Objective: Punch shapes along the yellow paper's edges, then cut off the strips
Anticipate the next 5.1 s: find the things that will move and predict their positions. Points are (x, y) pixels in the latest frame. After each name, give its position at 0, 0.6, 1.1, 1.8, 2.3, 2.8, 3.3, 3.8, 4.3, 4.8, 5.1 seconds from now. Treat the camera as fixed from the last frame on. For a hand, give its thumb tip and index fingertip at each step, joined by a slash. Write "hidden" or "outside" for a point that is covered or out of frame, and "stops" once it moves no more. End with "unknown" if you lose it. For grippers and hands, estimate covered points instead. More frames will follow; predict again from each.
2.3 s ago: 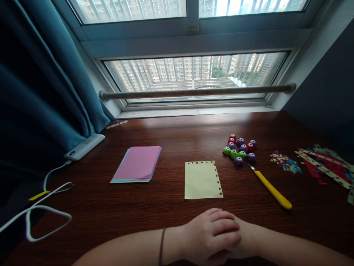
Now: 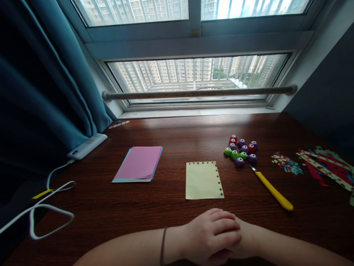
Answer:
yellow paper sheet: (204, 180) (204, 180) (204, 180) (204, 180) (204, 180) (208, 187) (212, 210) stops
yellow craft knife: (273, 189) (273, 189) (273, 189) (273, 189) (270, 186) (281, 194) (231, 185) (208, 182) stops
left hand: (232, 258)/(242, 239) (233, 257)/(242, 239) (232, 258)/(242, 240) (220, 231)/(224, 205) (216, 220)/(230, 208) (196, 196)/(200, 182) (200, 217)/(205, 202) stops
right hand: (213, 240)/(206, 239) (214, 240)/(207, 237) (215, 240)/(207, 240) (235, 200)/(229, 199) (272, 190)/(270, 183) (279, 190)/(270, 183) (231, 189)/(225, 184) (209, 184)/(197, 176) (214, 191)/(199, 182) stops

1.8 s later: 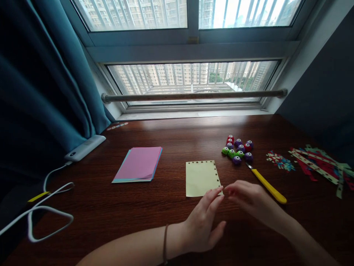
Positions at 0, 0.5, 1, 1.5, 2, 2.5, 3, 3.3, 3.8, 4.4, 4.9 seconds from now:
yellow paper sheet: (202, 178) (202, 178) (207, 185) (212, 205) stops
yellow craft knife: (268, 185) (265, 182) (275, 187) (230, 181) (208, 179) (209, 181) (210, 181) (210, 181) (210, 180) (213, 180) (219, 180)
left hand: (220, 224)/(223, 198) (216, 213)/(228, 201) (196, 193)/(200, 180) (200, 212)/(205, 199) stops
right hand: (233, 194)/(228, 194) (267, 185)/(265, 179) (273, 183)/(265, 179) (230, 184)/(224, 180) (208, 181)/(196, 174) (213, 189)/(199, 180) (213, 188)/(199, 180) (213, 188)/(199, 179) (212, 187)/(199, 179) (215, 186)/(201, 179) (225, 184)/(210, 178)

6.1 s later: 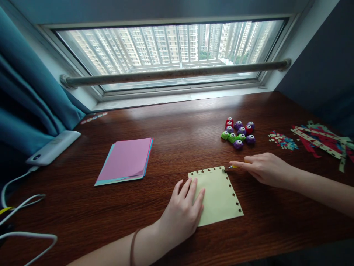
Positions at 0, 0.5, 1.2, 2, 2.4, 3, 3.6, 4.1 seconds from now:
yellow paper sheet: (215, 196) (244, 199) (251, 190) (207, 185) (206, 188) (230, 205) (242, 200) (242, 200)
yellow craft knife: (239, 166) (242, 168) (241, 163) (240, 159) (245, 165) (245, 164) (240, 167) (237, 172)
L-shaped punched yellow paper strip: hidden hidden hidden hidden hidden (215, 167) (226, 172) (218, 172)
left hand: (203, 206)/(206, 191) (225, 257)/(232, 217) (244, 204)/(237, 179) (228, 199)/(225, 188) (226, 200)/(228, 180) (232, 205)/(229, 186) (238, 211)/(234, 185) (237, 210)/(233, 185)
right hand: (250, 168)/(232, 163) (250, 171)/(232, 166) (247, 166)/(231, 162) (245, 161)/(229, 161) (250, 169)/(231, 163) (251, 169)/(233, 164) (247, 172)/(232, 164) (245, 175)/(229, 168)

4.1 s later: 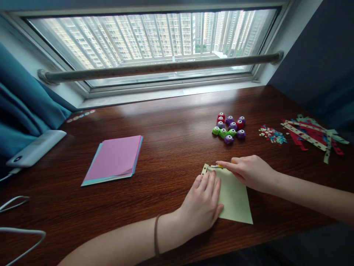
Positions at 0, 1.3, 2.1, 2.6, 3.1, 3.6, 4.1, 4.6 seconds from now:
yellow paper sheet: (229, 194) (231, 194) (238, 194) (240, 195) (241, 200) (230, 218) (220, 225) (220, 225)
yellow craft knife: (226, 167) (232, 168) (251, 170) (268, 172) (280, 166) (283, 166) (284, 169) (298, 185)
L-shaped punched yellow paper strip: (207, 168) (210, 167) (215, 167) (217, 169) (217, 167) (216, 167) (210, 165) (205, 158)
left hand: (224, 205)/(221, 180) (225, 205)/(217, 178) (224, 204)/(218, 178) (224, 204)/(218, 178) (223, 205)/(219, 178) (206, 202)/(222, 187) (202, 176)/(195, 173) (197, 170)/(196, 172)
right hand: (234, 170)/(219, 163) (236, 171)/(223, 164) (258, 173)/(240, 166) (276, 176)/(257, 168) (279, 170)/(266, 157) (286, 174)/(276, 158) (289, 174)/(277, 158) (250, 174)/(243, 167)

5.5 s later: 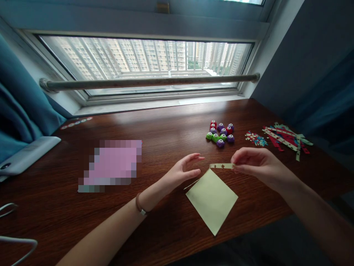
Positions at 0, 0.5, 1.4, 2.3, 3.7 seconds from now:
L-shaped punched yellow paper strip: (214, 166) (216, 187) (198, 171) (193, 186) hidden
left hand: (202, 171)/(203, 156) (210, 193)/(214, 196) (195, 168)/(208, 177) (201, 173)/(214, 176) (213, 196)/(216, 188)
right hand: (233, 168)/(233, 164) (249, 180)/(250, 178) (241, 174)/(241, 172) (204, 177)/(201, 173) unknown

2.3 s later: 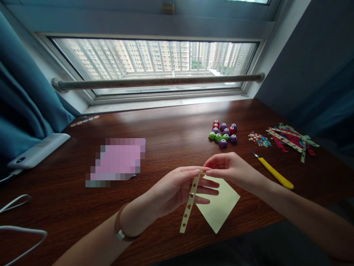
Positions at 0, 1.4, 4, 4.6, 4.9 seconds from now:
bunch of colorful mini craft punches: (223, 133) (223, 133) (206, 129) (179, 126) (180, 126)
left hand: (204, 170)/(217, 174) (215, 193)/(218, 186) (214, 141)/(198, 126) (190, 137)/(172, 126) (192, 139)/(172, 126)

